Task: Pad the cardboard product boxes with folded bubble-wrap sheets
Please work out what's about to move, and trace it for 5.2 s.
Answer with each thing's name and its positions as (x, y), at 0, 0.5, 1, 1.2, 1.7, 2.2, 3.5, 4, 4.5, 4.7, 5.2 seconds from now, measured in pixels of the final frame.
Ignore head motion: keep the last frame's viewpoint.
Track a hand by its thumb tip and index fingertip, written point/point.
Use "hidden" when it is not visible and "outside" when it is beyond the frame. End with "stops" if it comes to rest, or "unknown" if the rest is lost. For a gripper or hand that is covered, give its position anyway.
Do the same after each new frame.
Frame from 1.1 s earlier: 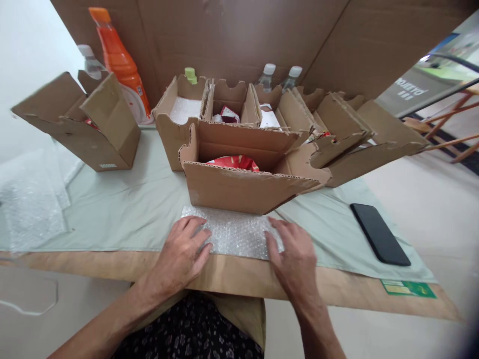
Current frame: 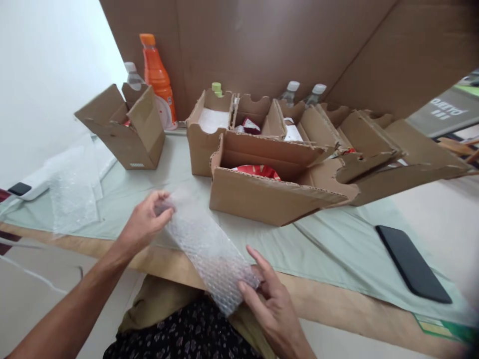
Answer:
bubble-wrap sheet: (208, 251) (182, 229) (180, 216) (180, 214) (177, 225) (180, 237) (324, 216) (289, 178) (294, 184) stops
cardboard box with red snack bags: (269, 183) (269, 183) (269, 183) (269, 183) (269, 183) (269, 183) (269, 183) (269, 183) (269, 183) (269, 183) (266, 236)
left hand: (171, 207)/(171, 198) (168, 273)/(178, 235) (170, 237)/(173, 215) (172, 243)/(171, 220) (167, 239)/(172, 229) (166, 244)/(172, 231) (216, 260)/(221, 228) unknown
right hand: (243, 277)/(241, 247) (199, 265)/(197, 252) (204, 250)/(189, 238) (201, 243)/(186, 238) (201, 238)/(192, 232) (196, 244)/(187, 237) (349, 229)/(345, 221) (301, 175)/(300, 180) (324, 168)/(330, 170) (345, 211)/(347, 205) (300, 264)/(300, 270)

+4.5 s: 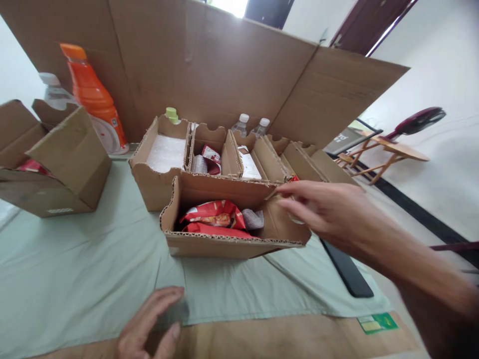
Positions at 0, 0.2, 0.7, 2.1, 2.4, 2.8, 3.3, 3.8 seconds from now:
cardboard box with red snack bags: (228, 221) (228, 221) (231, 300) (100, 232) (77, 221) (80, 198) (104, 169) (104, 167)
right hand: (276, 209)/(280, 208) (298, 256)/(298, 241) (268, 322)/(269, 325) (143, 276)/(134, 251) (126, 258)/(128, 229) (137, 241)/(135, 228) (141, 248)/(135, 227) (142, 246)/(135, 229)

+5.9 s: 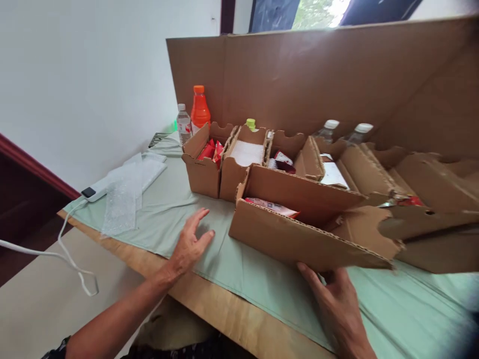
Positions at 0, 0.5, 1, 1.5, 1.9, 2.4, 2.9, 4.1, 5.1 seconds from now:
cardboard box with red and white snack packets: (303, 224) (293, 223) (293, 223) (293, 223) (292, 222) (282, 217) stops
bubble-wrap sheet: (120, 206) (119, 205) (141, 233) (280, 296) (274, 292) (274, 292) (267, 288) (210, 276) (198, 242)
left hand: (206, 228)/(205, 211) (123, 228)/(125, 226) (181, 246)/(187, 251) (218, 296)/(229, 293) (233, 236)/(229, 212) (229, 235)/(228, 214) (220, 256)/(221, 241) (194, 201)/(199, 189) (189, 266)/(190, 240)
right hand: (299, 260)/(308, 256) (300, 261)/(310, 258) (216, 314)/(233, 264) (365, 341)/(381, 321) (321, 276)/(327, 260) (315, 262)/(313, 250) (320, 311)/(313, 290) (243, 331)/(241, 292) (222, 293)/(212, 271)

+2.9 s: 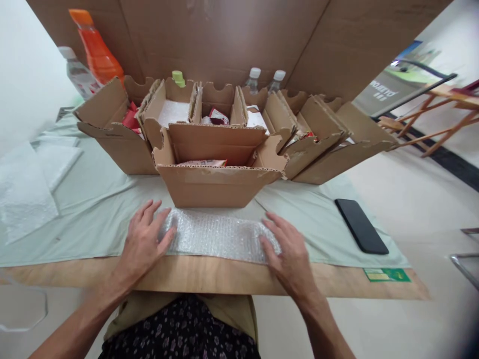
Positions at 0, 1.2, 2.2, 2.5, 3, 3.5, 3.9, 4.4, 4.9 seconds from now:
bubble-wrap sheet: (219, 235) (163, 248) (142, 222) (142, 221) (138, 232) (146, 241) (147, 239) (147, 244) (150, 260)
left hand: (172, 226)/(172, 212) (125, 181)/(129, 165) (141, 249)/(132, 223) (144, 269)/(139, 246) (133, 262)/(138, 248) (133, 273)/(138, 259) (138, 261)/(140, 246) (135, 249)/(136, 236) (140, 265)/(146, 245)
right hand: (258, 235)/(253, 221) (203, 277)/(199, 248) (178, 257)/(163, 243) (177, 255)/(159, 254) (174, 261)/(158, 258) (164, 259)/(150, 258) (171, 260)/(160, 253) (169, 257)/(159, 247) (169, 269)/(161, 256)

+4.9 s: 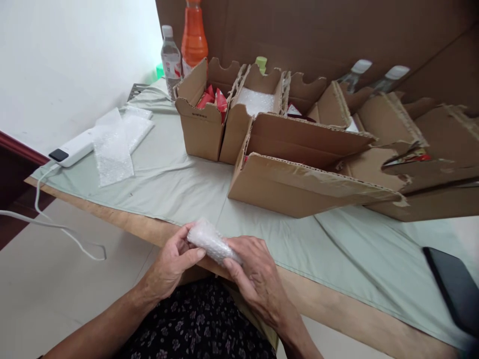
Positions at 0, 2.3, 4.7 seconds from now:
cardboard box with red and white snack packets: (303, 172) (303, 172) (142, 125)
bubble-wrap sheet: (213, 244) (318, 168) (318, 168)
right hand: (228, 259)/(221, 243) (428, 204)/(412, 200) (164, 203)/(158, 189)

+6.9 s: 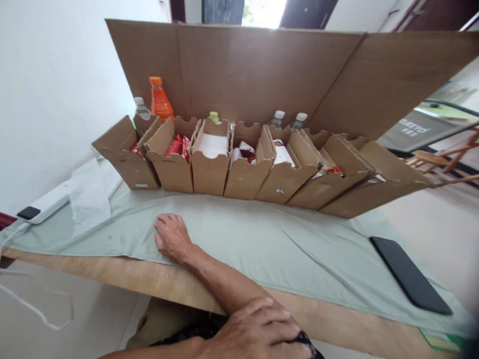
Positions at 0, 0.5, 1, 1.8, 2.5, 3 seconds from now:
left hand: outside/(307, 355) (179, 214)/(184, 208) (206, 226)/(207, 212) (200, 262)/(209, 240) (203, 266)/(210, 241) (204, 268)/(208, 240)

